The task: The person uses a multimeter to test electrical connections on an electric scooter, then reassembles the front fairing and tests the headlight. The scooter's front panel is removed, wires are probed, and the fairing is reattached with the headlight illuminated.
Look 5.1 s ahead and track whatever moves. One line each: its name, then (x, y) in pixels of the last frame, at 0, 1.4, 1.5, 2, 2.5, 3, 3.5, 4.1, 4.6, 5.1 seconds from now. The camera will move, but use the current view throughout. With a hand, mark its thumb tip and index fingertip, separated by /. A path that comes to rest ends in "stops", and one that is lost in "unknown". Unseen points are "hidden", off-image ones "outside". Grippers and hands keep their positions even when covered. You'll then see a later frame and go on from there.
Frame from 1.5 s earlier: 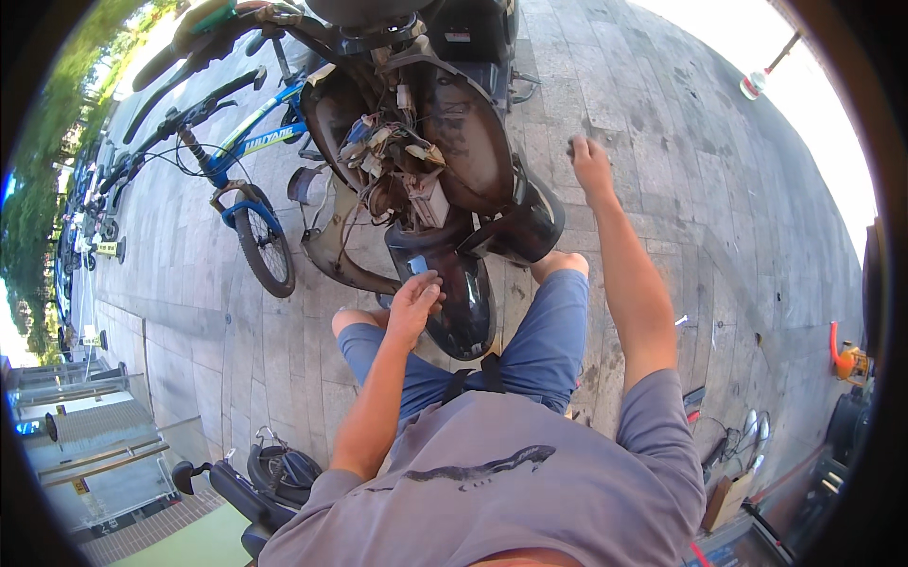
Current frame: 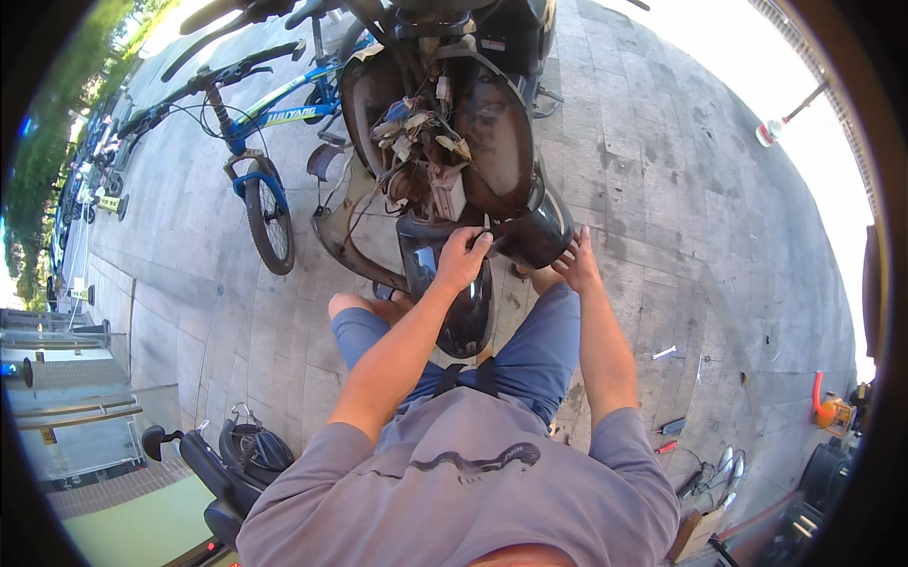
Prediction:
black headlight housing: (535, 231) (607, 200) (618, 183) (548, 11) outside outside outside outside stops
black front fairing with turn signals: (339, 215) (339, 215) (339, 215) (339, 215) (339, 215) (339, 215) (339, 215) (339, 215) (358, 226) (356, 222)
left hand: (488, 237)/(482, 231) (535, 174)/(540, 177) (523, 154)/(533, 154) (382, 43)/(411, 21) outside outside outside (274, 149)/(282, 144) (339, 226)/(324, 202) (340, 184)/(339, 199)
right hand: (585, 227)/(565, 229) (645, 268)/(637, 251) (650, 264)/(640, 246) (675, 99)/(631, 66) outside outside outside (610, 97)/(577, 88) (606, 300)/(591, 302) (593, 324)/(585, 326)

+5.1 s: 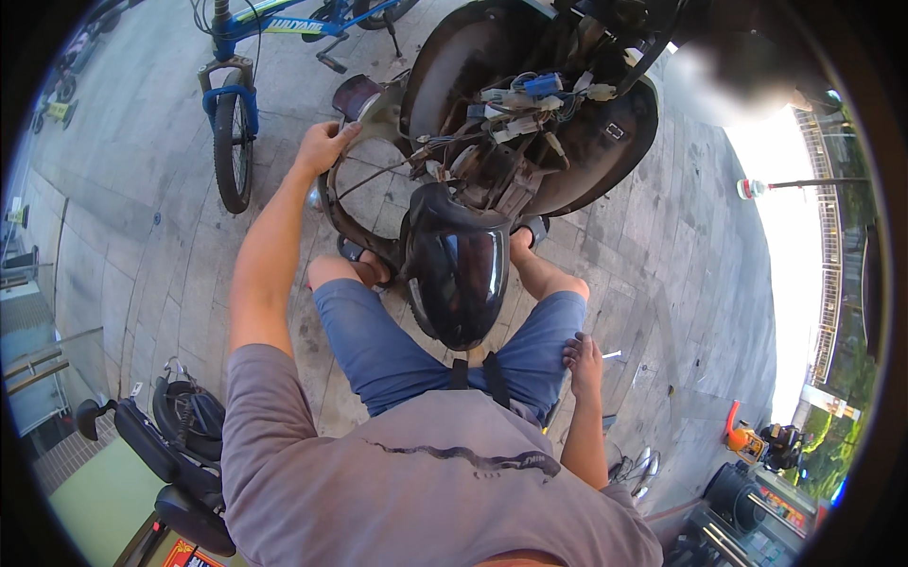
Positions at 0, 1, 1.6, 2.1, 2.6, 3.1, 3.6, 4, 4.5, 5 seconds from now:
black front fairing with turn signals: (365, 177) (326, 180) (279, 264) (326, 321) (346, 302) (492, 291) (598, 342) (584, 323) (602, 315) (638, 331)
left hand: (360, 127)/(347, 143) (328, 43)/(288, 83) unknown
right hand: (588, 336)/(576, 334) (579, 312)/(568, 307) (338, 354)/(337, 349) (397, 375)/(399, 372) (461, 343)/(451, 347) (535, 308)/(513, 318) (575, 295)/(552, 303) (587, 268)/(561, 274) (583, 264)/(555, 277) (762, 97)/(755, 83)

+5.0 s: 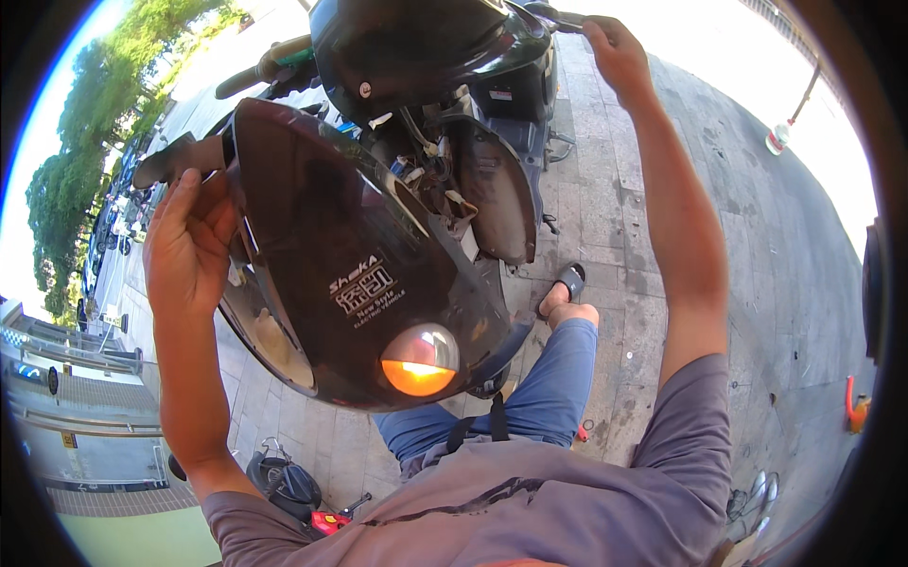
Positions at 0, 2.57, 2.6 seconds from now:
black front fairing with turn signals: (348, 269) (398, 244) (399, 244)
left hand: (187, 177)/(198, 169) (251, 280)/(282, 268) (255, 284)/(287, 270)
right hand: (588, 30)/(586, 24) (572, 268)/(535, 283) (576, 268)/(539, 280)

